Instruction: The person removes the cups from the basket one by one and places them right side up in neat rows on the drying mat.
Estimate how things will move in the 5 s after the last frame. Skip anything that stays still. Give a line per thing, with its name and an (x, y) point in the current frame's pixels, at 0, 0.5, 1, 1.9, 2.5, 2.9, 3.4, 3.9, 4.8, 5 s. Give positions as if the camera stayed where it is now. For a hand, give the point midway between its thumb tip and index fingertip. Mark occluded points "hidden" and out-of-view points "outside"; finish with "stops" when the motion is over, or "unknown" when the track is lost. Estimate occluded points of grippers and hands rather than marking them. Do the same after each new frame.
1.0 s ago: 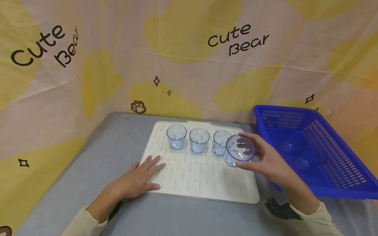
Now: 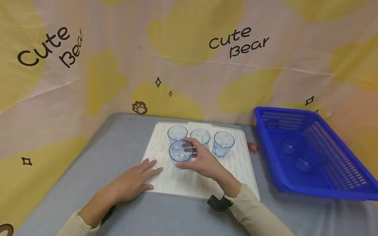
right hand: (177, 152) (172, 154) (170, 153) (180, 157) (217, 162) (240, 162) (279, 155) (307, 147) (308, 154) (303, 159)

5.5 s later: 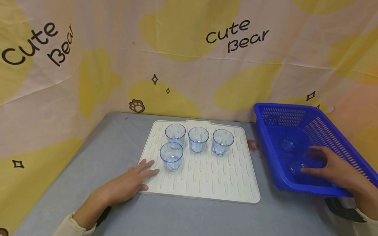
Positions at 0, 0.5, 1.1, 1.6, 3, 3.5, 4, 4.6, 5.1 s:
clear blue cup: (307, 163) (310, 161) (311, 156) (309, 155) (264, 151) (233, 154) (211, 156) (199, 160) (198, 160)
right hand: (304, 159) (305, 153) (306, 149) (303, 150) (260, 149) (229, 154) (206, 155) (194, 157) (193, 158)

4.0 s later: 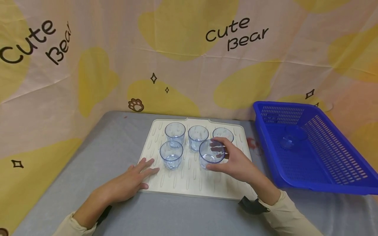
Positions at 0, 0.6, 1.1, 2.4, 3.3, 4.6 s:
clear blue cup: (211, 154) (199, 158) stops
right hand: (206, 153) (195, 156) (193, 157) (232, 162) (279, 138) (293, 133)

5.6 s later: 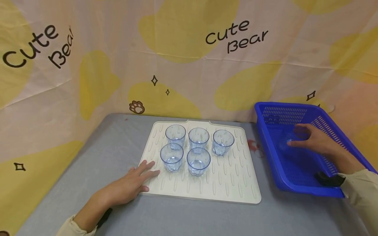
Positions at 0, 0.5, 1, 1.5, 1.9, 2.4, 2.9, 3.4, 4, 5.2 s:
clear blue cup: (295, 136) (294, 134) (297, 130) (295, 135) (289, 140) (270, 149) (250, 155) (236, 160) (231, 164) hidden
right hand: (290, 135) (288, 131) (293, 128) (292, 131) (285, 136) (266, 146) (245, 152) (231, 157) (226, 161) unknown

